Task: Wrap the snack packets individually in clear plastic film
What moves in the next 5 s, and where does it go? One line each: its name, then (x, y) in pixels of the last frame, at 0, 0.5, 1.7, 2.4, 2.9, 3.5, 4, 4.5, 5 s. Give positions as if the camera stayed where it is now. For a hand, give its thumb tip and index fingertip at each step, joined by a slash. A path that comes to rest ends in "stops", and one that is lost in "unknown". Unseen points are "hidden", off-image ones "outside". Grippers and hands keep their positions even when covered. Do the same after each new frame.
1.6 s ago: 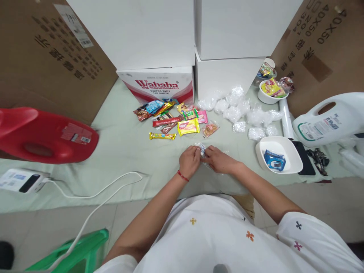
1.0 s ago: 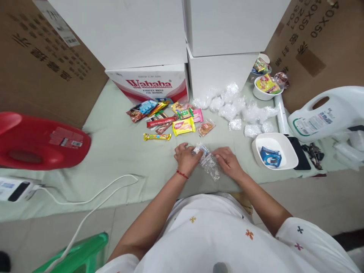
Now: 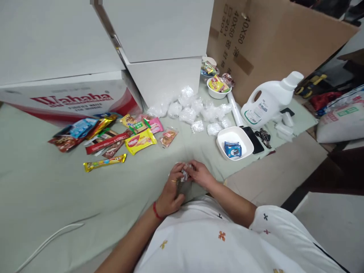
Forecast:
film-wrapped brown and white snack packet: (185, 174) (236, 135) (230, 139) stops
clear plastic film sheet: (197, 127) (197, 127) (168, 150) (170, 157) (165, 147) (167, 149) (167, 155) (164, 152) (164, 146)
left hand: (184, 193)/(188, 178) (134, 204)/(136, 201) (164, 157)/(163, 157) (148, 157)/(149, 158) (158, 154)/(156, 160) (142, 156)/(143, 159) (152, 154)/(152, 154) (147, 154)/(139, 150) (162, 152)/(161, 153)
right hand: (180, 166)/(183, 170) (242, 132)/(239, 134) (164, 146)/(165, 145) (171, 148)/(177, 152) (166, 150)/(167, 150) (174, 140)/(177, 141) (172, 141)/(174, 145) (172, 143)/(174, 143) (167, 149)/(168, 150)

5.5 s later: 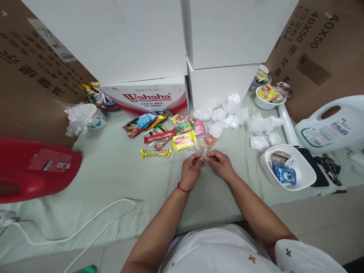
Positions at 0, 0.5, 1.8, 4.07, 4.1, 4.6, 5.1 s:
clear plastic film sheet: (203, 153) (204, 164) hidden (194, 164) stops
white paper bowl with blue print: (93, 118) (93, 118) (207, 147) (224, 140) (225, 141) (235, 152) (233, 155)
translucent pink plastic dish: (108, 103) (108, 103) (108, 103) (104, 106) (102, 107) (103, 136) (136, 112)
bunch of assorted snack packets: (97, 95) (97, 95) (97, 95) (94, 98) (93, 100) (90, 132) (125, 109)
crumpled wad of clear film: (77, 118) (77, 118) (199, 151) hidden hidden hidden hidden
left hand: (204, 157)/(203, 157) (198, 161)/(200, 160) (201, 173)/(208, 167) (117, 112)/(109, 110) (116, 113)/(108, 112) (117, 142)/(115, 143) (129, 132)/(124, 138)
right hand: (204, 159)/(206, 160) (209, 156)/(209, 159) (221, 154)/(211, 138) (243, 140)/(232, 137) (243, 140)/(232, 137) (247, 144)/(231, 136) (249, 146)/(234, 138)

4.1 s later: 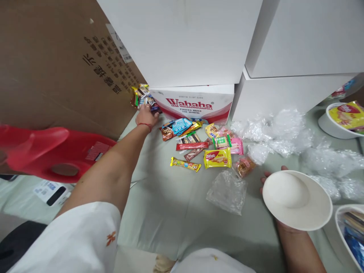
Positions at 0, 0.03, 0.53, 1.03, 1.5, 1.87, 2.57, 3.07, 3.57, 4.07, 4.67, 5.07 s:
white paper bowl with blue print: (296, 199) (298, 200) (317, 227) (336, 259) (335, 241) (346, 232) outside outside outside outside outside outside
translucent pink plastic dish: (150, 106) (149, 107) (146, 140) (188, 138) (187, 118) (174, 108) outside outside (309, 262) outside outside (359, 125)
bunch of assorted snack packets: (144, 98) (143, 100) (137, 131) (174, 119) (189, 143) (194, 133) stops
left hand: (159, 112)/(153, 109) (158, 112)/(152, 111) (155, 144)/(153, 143) (172, 150)/(165, 153) (170, 140)/(170, 150) (163, 145)/(161, 160) outside/(207, 272) outside outside (253, 260)/(267, 250) (234, 230)/(239, 229) (232, 228)/(238, 228)
right hand: (306, 185)/(284, 170) (307, 186)/(284, 170) (318, 199)/(283, 169) (328, 209)/(296, 181) (332, 207)/(299, 175) outside/(336, 186) outside outside outside outside outside (360, 146)/(355, 140)

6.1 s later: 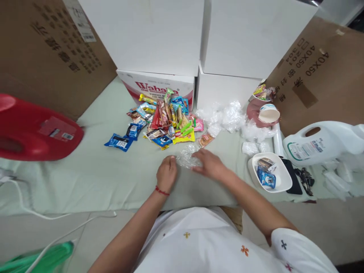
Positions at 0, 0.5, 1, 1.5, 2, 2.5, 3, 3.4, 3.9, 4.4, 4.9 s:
clear plastic film sheet: (187, 158) (194, 166) (203, 164) (211, 164) (199, 169) (209, 170) (203, 165) (205, 172) (205, 174) (203, 176) (206, 177)
left hand: (174, 157)/(177, 159) (189, 162)/(186, 165) (189, 167)/(187, 172) (198, 173)/(199, 176) (171, 167)/(176, 165) (195, 168)/(189, 172) (185, 169)/(184, 175) (198, 165)/(189, 158) (177, 156)/(176, 166) (174, 161)/(173, 164) (190, 167)/(193, 162)
right hand: (195, 164)/(194, 159) (203, 171)/(202, 171) (219, 159)/(219, 162) (203, 170)/(204, 168) (223, 164)/(222, 167) (236, 174)/(235, 175) (222, 153)/(220, 158) (217, 160)/(216, 164) (231, 169)/(231, 169) (221, 149)/(222, 157) (225, 151)/(226, 156)

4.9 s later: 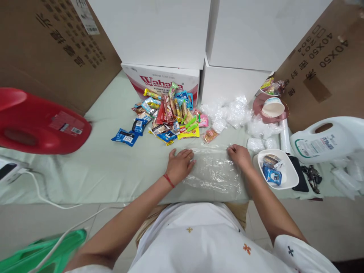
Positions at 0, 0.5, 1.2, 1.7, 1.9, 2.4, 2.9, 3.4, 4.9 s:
small orange snack packet: (210, 136) (208, 137) (202, 162) (205, 163) (205, 163) (205, 163) (205, 163) (205, 160) (198, 171)
left hand: (195, 162)/(198, 157) (193, 191)/(196, 159) (189, 167)/(193, 153) (188, 166)/(193, 153) (187, 166)/(193, 154) (181, 169)/(191, 156) (178, 169)/(189, 156) (182, 188)/(186, 162) (181, 190)/(186, 162)
right hand: (230, 148)/(231, 152) (211, 140)/(207, 135) (204, 166)/(201, 160) (188, 189)/(188, 190) (188, 198)/(189, 202) (196, 194)/(195, 181) (202, 213)/(198, 217) (203, 164)/(203, 159) (199, 164)/(194, 160)

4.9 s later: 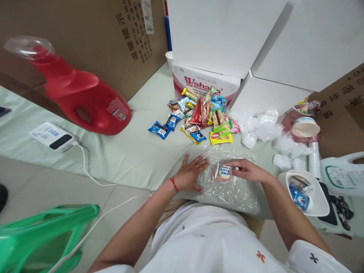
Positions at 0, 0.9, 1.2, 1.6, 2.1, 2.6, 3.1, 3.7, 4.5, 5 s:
white and blue snack packet: (225, 172) (224, 172) (224, 172) (224, 172) (224, 172) (224, 172) (243, 162) (250, 156) (213, 114) (213, 114)
small pink snack packet: hidden (224, 119) (230, 165) (221, 173) (231, 168) (222, 173) (226, 173) (223, 174) (222, 175) (217, 172)
left hand: (204, 191)/(211, 164) (204, 192)/(211, 164) (202, 187)/(211, 162) (201, 179)/(209, 169) (201, 179)/(208, 170) (201, 179)/(208, 170) (209, 172)/(209, 169) (215, 180)/(219, 169) (207, 169)/(211, 158) (207, 171)/(212, 158)
right hand: (229, 170)/(222, 164) (230, 119)/(230, 122) (233, 171)/(232, 173) (225, 180)/(220, 168) (230, 171)/(230, 161) (220, 181)/(222, 165) (237, 165)/(242, 160) (250, 161)/(250, 154) (227, 186)/(225, 172) (222, 179)/(217, 165)

